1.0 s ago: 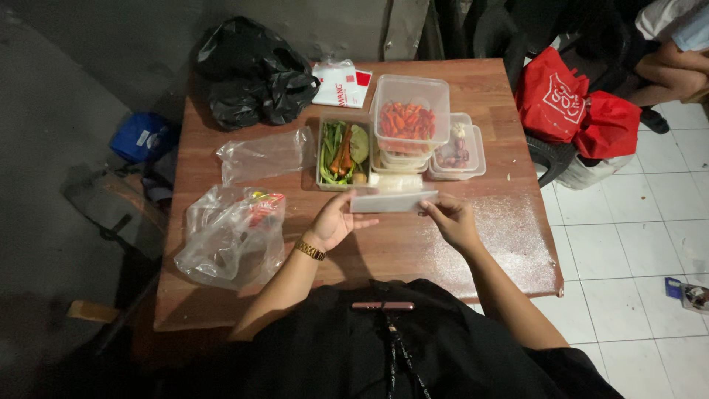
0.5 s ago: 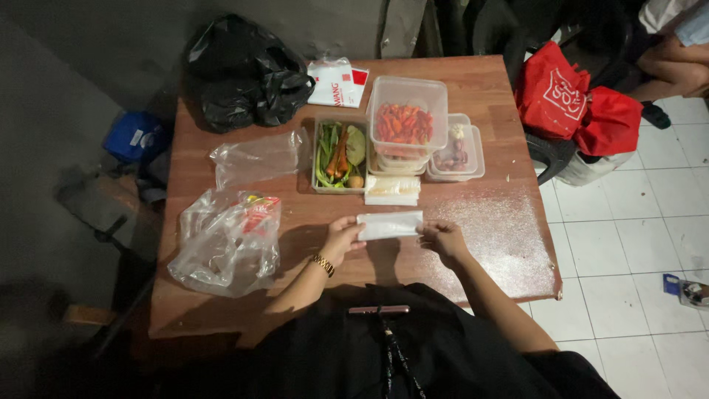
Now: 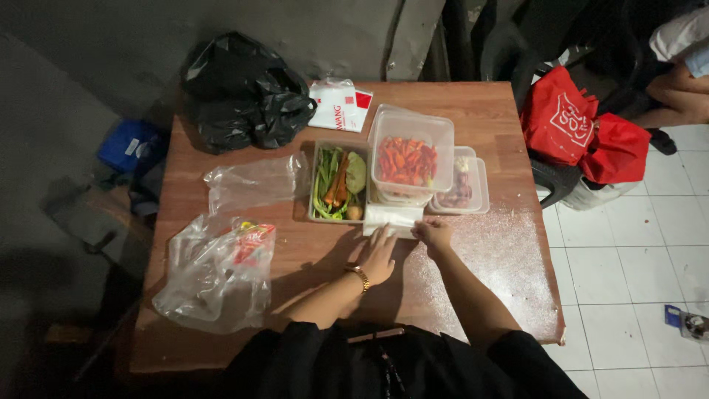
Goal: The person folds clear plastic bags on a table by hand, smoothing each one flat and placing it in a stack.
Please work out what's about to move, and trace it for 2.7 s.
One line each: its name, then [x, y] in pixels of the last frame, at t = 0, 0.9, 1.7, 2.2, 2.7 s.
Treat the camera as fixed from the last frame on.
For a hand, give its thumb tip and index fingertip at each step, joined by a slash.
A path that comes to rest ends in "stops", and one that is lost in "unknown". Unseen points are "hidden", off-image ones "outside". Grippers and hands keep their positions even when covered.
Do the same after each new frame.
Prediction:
small clear plastic bag: [255, 183] [255, 183] [255, 183] [256, 202] [301, 201]
left hand: [395, 257]/[395, 227] [386, 253]/[401, 220] [363, 258]/[360, 256] [295, 221]/[295, 212] [310, 245]/[302, 238]
right hand: [415, 217]/[419, 218] [394, 243]/[399, 217] [403, 255]/[404, 241] [428, 306]/[425, 299] [407, 294]/[402, 287]

